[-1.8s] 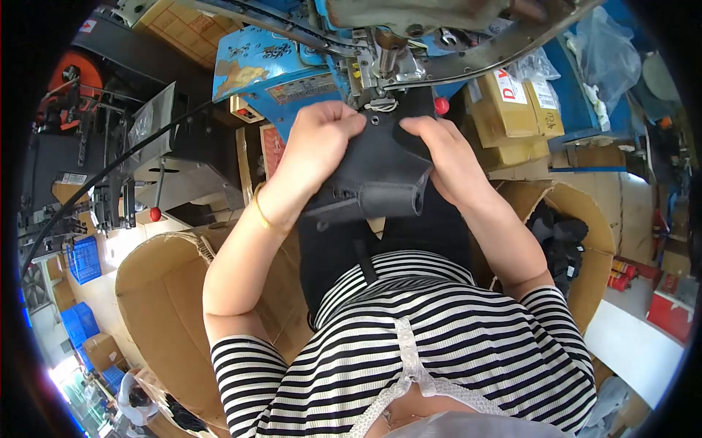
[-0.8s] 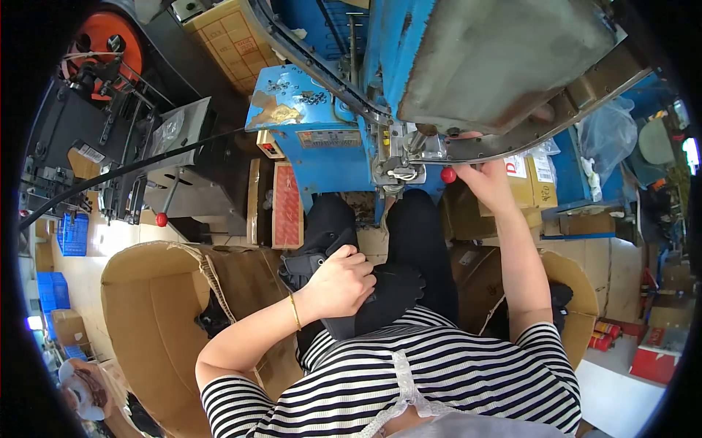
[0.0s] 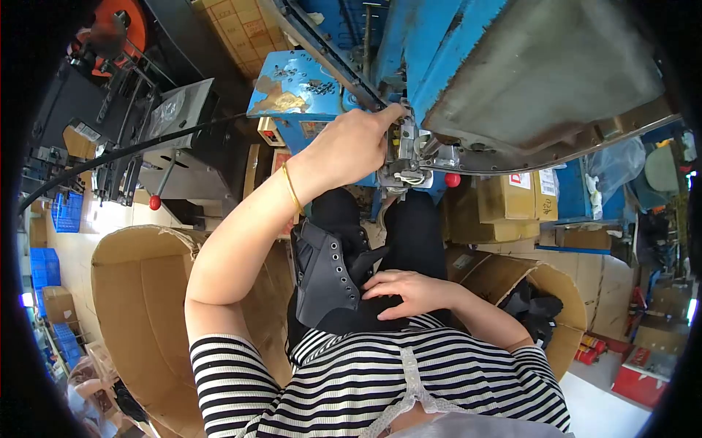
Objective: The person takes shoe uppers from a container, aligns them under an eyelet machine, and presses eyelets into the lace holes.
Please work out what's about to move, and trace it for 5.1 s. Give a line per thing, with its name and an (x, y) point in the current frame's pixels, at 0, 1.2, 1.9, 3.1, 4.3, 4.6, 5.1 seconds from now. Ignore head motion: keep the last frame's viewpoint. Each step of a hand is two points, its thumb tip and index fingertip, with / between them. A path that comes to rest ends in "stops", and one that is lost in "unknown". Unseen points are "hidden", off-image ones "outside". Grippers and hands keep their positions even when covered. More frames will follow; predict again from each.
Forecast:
black shoe upper: (338, 283) (323, 275) (339, 271) (327, 271) (188, 287) (159, 313) (202, 306)
curved metal eyelet feed chute: (521, 161) (521, 161) (521, 161) (521, 161) (521, 161) (521, 161) (538, 151)
left hand: (375, 140)/(396, 111) (291, 250)/(288, 231) (291, 242)/(294, 224) (297, 277)/(287, 240) (158, 298)/(140, 273) (129, 311)/(107, 298) (358, 265)/(359, 246)
right hand: (383, 318)/(367, 297) (337, 302)/(328, 288) (382, 270)/(383, 253) (337, 271)/(353, 259) (388, 277)/(389, 265) (426, 281)/(426, 276) (472, 160)/(479, 141)

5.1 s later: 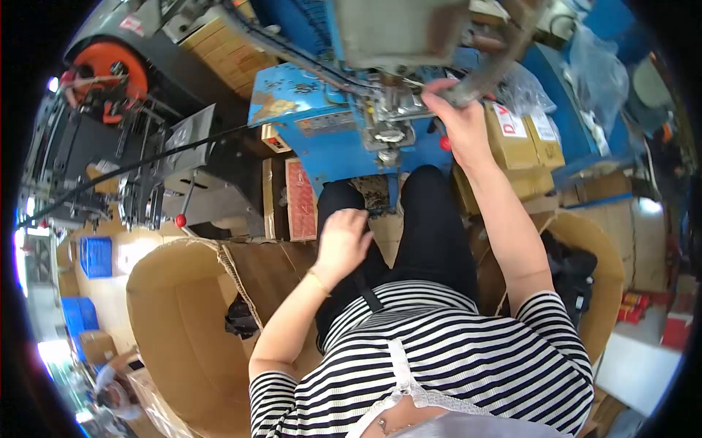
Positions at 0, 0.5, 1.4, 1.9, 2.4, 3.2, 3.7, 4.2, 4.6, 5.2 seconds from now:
black shoe upper: hidden hidden hidden hidden hidden (519, 262) (509, 257) (572, 274) (520, 276) (473, 255)
curved metal eyelet feed chute: (488, 74) (508, 77) (480, 84) stops
left hand: (367, 234)/(364, 215) (364, 238)/(362, 227) (366, 239)/(364, 227) (345, 109)/(359, 91) (359, 95)/(368, 85) (349, 225)/(342, 205) (361, 221)/(355, 201) (411, 215)/(406, 193) (494, 274)/(507, 265) (438, 293)/(442, 270)
right hand: (430, 100)/(435, 84) (451, 105)/(450, 96) (456, 132)/(453, 115) (449, 202)/(443, 198) (455, 208)/(449, 205) (513, 305)/(519, 303) (488, 282)/(501, 268) (586, 284)/(581, 284) (554, 251)/(535, 254) (512, 225)/(494, 218)

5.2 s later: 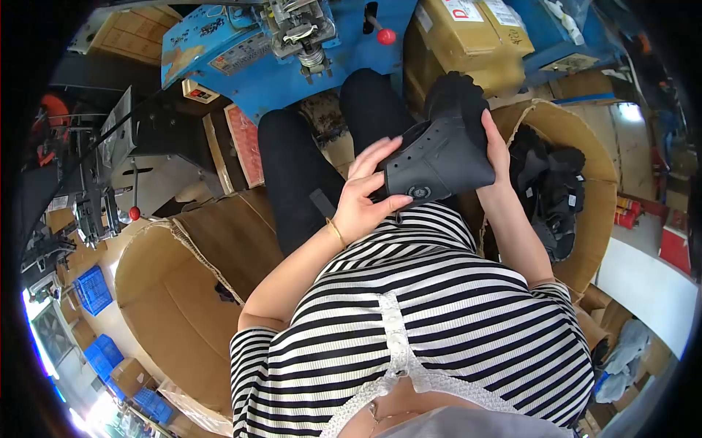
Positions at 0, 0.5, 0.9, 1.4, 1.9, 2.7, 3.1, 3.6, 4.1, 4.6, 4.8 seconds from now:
black shoe upper: (441, 151) (388, 126) (383, 123) (396, 154) (407, 165) (404, 155) (379, 137) (361, 101) (344, 66) stops
left hand: (406, 204)/(405, 175) (360, 175)/(355, 146) (429, 211)/(434, 188) (387, 200)/(394, 177) (394, 222)/(412, 207) (386, 217)/(391, 192) (340, 161)/(337, 140) (306, 96)/(299, 87) (288, 29)/(279, 45) (288, 32)/(277, 56) (286, 30)/(279, 51)
right hand: (484, 110)/(459, 105) (420, 112)/(401, 113) (443, 93)/(388, 95) (430, 95)/(439, 64) (370, 150)/(361, 148) (455, 99)/(462, 96) (429, 128)/(408, 129) (409, 84)/(389, 86) (391, 34)/(371, 35) (388, 36)/(373, 42) (393, 31)/(376, 37)

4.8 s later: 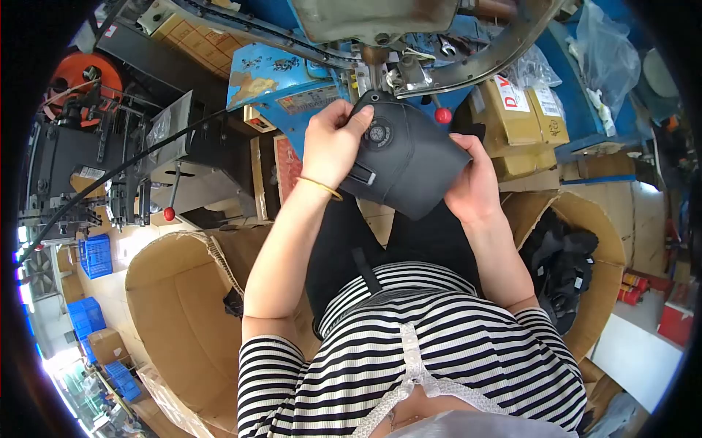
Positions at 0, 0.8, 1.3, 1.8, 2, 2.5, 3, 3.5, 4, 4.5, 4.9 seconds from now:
black shoe upper: (408, 155) (406, 177) (367, 225) (362, 222) (362, 222) (366, 223) (373, 225) (365, 225) (408, 197) (406, 149) (402, 146)
curved metal eyelet feed chute: (490, 61) (490, 61) (490, 61) (490, 61) (490, 61) (490, 61) (511, 55) (477, 55) (469, 61) stops
left hand: (369, 110)/(357, 127) (366, 157)/(366, 151) (351, 209)/(348, 205) (341, 206)/(340, 203) (341, 206)/(340, 202) (344, 207)/(343, 204) (347, 213)/(345, 208) (339, 218)/(337, 208) (370, 197)/(366, 182) (369, 113)/(360, 115) (366, 106)/(361, 111)
right hand: (459, 136)/(443, 138) (461, 167)/(443, 170) (402, 124)/(402, 111) (385, 116)/(399, 132) (394, 103)/(411, 116) (433, 82)/(439, 61) (456, 76)/(452, 67) (424, 81)/(424, 66) (452, 187)/(430, 184) (441, 131)/(428, 129) (438, 121)/(425, 122)

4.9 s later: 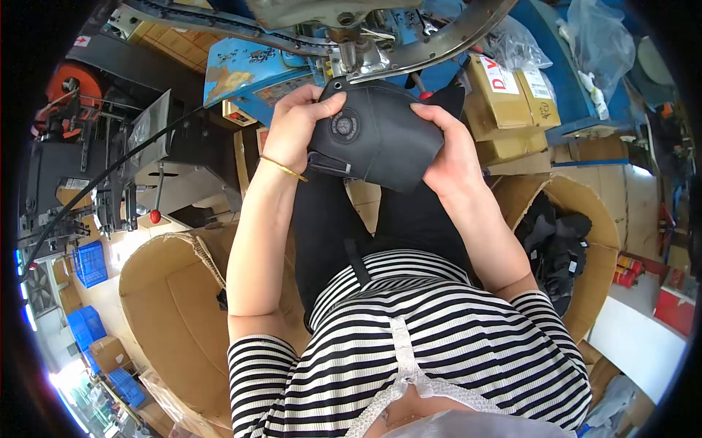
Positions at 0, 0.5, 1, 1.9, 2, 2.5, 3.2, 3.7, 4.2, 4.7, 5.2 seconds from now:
black shoe upper: (382, 134) (377, 134) (373, 137) (367, 133) (366, 132) (369, 133) (366, 132) (360, 130) (364, 132) (348, 131) (348, 131)
left hand: (342, 94)/(336, 99) (341, 99)/(338, 103) (338, 98)/(325, 97) (336, 90)/(324, 89) (335, 89)/(321, 79) (333, 81)/(332, 77) (333, 92)/(330, 96) (330, 85)/(321, 83) (335, 91)/(323, 92) (332, 85)/(319, 89) (334, 88)/(317, 90)
right hand: (419, 106)/(406, 107) (411, 110)/(396, 111) (412, 113)/(396, 115) (391, 113)/(388, 109) (392, 113)/(389, 109) (392, 112)/(389, 111) (387, 114)/(394, 108) (373, 109)/(373, 105) (391, 92)/(371, 103) (356, 105)/(353, 106) (365, 104)/(351, 106)

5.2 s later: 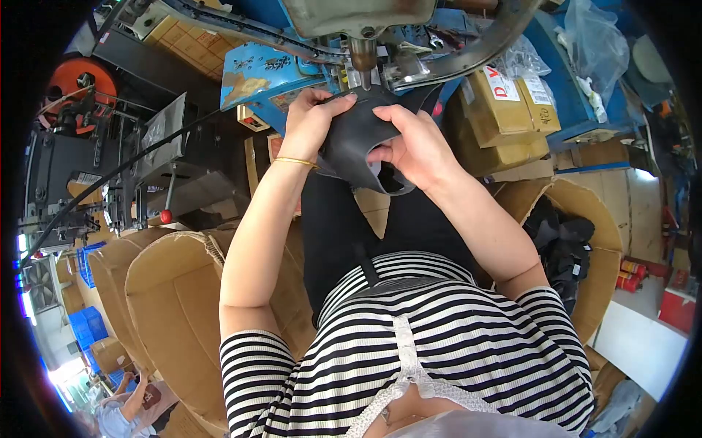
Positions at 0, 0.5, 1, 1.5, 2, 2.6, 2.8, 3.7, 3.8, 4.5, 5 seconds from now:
black shoe upper: (362, 134) (351, 133) (355, 132) (366, 187) (312, 237) (350, 237) (348, 238) (342, 243) (342, 244) (362, 217) (389, 142)
left hand: (350, 94)/(333, 97) (352, 91)/(346, 88) (353, 90)/(346, 91) (355, 142)/(341, 169) (341, 265)/(348, 260) (343, 252)/(338, 242) (345, 255)/(341, 244) (342, 266)/(339, 255) (344, 267)/(339, 254) (357, 214)/(345, 191) (330, 122)/(344, 104)
right hand: (379, 109)/(366, 111) (357, 115)/(346, 108) (354, 113)/(346, 110) (347, 238)/(344, 211) (339, 260)/(330, 247) (383, 140)/(386, 128) (375, 116)/(377, 104) (380, 239)/(372, 224) (379, 239)/(369, 226) (391, 202)/(391, 185) (424, 107)/(419, 107)

